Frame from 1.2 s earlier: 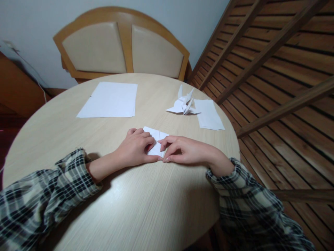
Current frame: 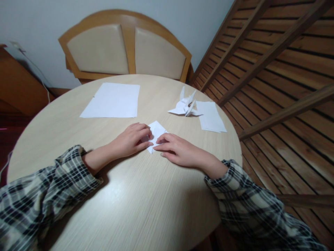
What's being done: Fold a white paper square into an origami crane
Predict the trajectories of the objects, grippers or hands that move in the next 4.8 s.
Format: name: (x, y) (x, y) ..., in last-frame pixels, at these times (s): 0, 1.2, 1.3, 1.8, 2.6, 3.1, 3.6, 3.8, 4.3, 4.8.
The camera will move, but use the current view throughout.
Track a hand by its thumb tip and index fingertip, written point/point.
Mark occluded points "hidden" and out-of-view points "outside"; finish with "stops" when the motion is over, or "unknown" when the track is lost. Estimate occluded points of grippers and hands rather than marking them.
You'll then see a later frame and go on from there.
left hand: (153, 143)/(151, 140) (154, 152)/(154, 143) (154, 152)/(155, 143) (155, 157)/(155, 142) (153, 148)/(150, 142) stops
right hand: (162, 154)/(152, 153) (162, 147)/(151, 147) (162, 147)/(151, 147) (162, 147)/(152, 147) (166, 146)/(156, 150) (167, 147)/(155, 152) (166, 147)/(155, 151) (166, 146)/(155, 150) (163, 144)/(154, 141) (163, 144)/(153, 141)

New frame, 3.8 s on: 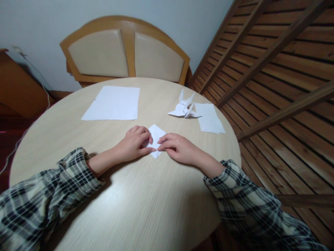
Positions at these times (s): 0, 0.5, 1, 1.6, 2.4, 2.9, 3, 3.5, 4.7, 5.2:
left hand: (155, 150)/(151, 144) (155, 150)/(152, 140) (154, 150)/(152, 136) (153, 150)/(152, 137) (153, 153)/(149, 138) (153, 156)/(150, 141) (153, 156)/(150, 141) (152, 156)/(149, 143) (152, 156)/(150, 138) (148, 161)/(153, 145)
right hand: (166, 148)/(156, 152) (163, 146)/(154, 143) (164, 146)/(153, 142) (162, 145)/(154, 138) (160, 142)/(153, 137) stops

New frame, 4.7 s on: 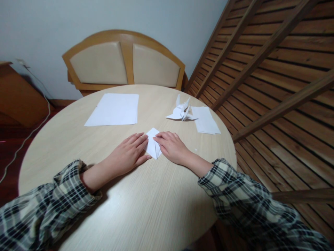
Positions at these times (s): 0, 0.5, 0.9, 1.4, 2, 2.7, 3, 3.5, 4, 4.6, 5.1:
left hand: (152, 157)/(149, 141) (148, 162)/(152, 147) (150, 163)/(153, 148) (148, 162)/(152, 149) (148, 166)/(153, 153) (151, 171)/(156, 156) (150, 172)/(157, 156) (149, 171)/(158, 160) (148, 158)/(154, 147) (149, 154)/(149, 142) (153, 149)/(152, 140)

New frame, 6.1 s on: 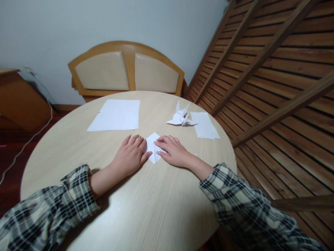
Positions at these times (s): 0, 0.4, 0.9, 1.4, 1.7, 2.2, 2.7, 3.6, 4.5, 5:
partly folded white origami paper: (154, 147) (155, 147) (156, 149) (156, 148) (155, 151) (154, 152) (154, 155) (154, 156) stops
left hand: (151, 152)/(146, 144) (151, 153)/(146, 139) (152, 154)/(150, 139) (152, 152)/(150, 136) (153, 146)/(151, 136) (153, 146)/(150, 145) (154, 146)/(152, 148) (150, 145)/(155, 145) (155, 147)/(151, 153) (155, 147)/(149, 151)
right hand: (156, 153)/(153, 144) (163, 142)/(160, 134) (158, 148)/(158, 138) (160, 143)/(159, 133) (158, 144)/(156, 135) (156, 145)/(157, 140) (157, 145)/(156, 142) (162, 146)/(154, 146) (163, 147)/(154, 148) (155, 143)/(163, 152)

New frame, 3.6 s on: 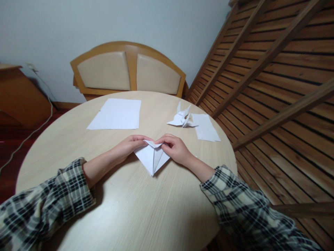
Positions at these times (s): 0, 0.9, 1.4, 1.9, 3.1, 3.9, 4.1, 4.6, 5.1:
left hand: (149, 144)/(154, 144) (155, 147)/(150, 152) (155, 146)/(149, 151) (155, 148)/(149, 152) (155, 146)/(150, 153) (154, 145)/(146, 153) (151, 138)/(148, 150) (154, 145)/(148, 154) (153, 144)/(148, 153)
right hand: (162, 145)/(154, 145) (163, 147)/(153, 148) (155, 143)/(163, 152) (156, 144)/(160, 150) (155, 144)/(159, 150) (156, 143)/(161, 148) (157, 142)/(162, 147) (156, 143)/(161, 148) (157, 139)/(161, 147)

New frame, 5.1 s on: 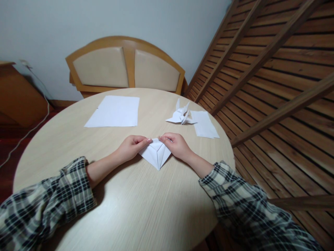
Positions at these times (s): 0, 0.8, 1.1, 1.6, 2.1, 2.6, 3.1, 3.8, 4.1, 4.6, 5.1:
partly folded white origami paper: (157, 152) (157, 149) (158, 150) (153, 152) (156, 148) (155, 147) (152, 146) (151, 146) (150, 144) (152, 144) (157, 143)
left hand: (153, 142)/(148, 150) (154, 145)/(155, 141) (153, 144)/(154, 142) (150, 138)/(143, 148) (149, 136)/(146, 144) (149, 135)/(143, 144) (146, 135)/(140, 144) (143, 132)/(139, 141) (142, 131)/(138, 141) (145, 135)/(147, 131) (147, 137)/(144, 140)
right hand: (157, 137)/(160, 145) (160, 132)/(167, 143) (160, 133)/(165, 144) (156, 138)/(164, 146) (161, 133)/(165, 143) (162, 131)/(165, 140) (160, 139)/(154, 137) (160, 142)/(163, 140) (159, 142)/(159, 140) (161, 138)/(156, 134) (166, 134)/(160, 133)

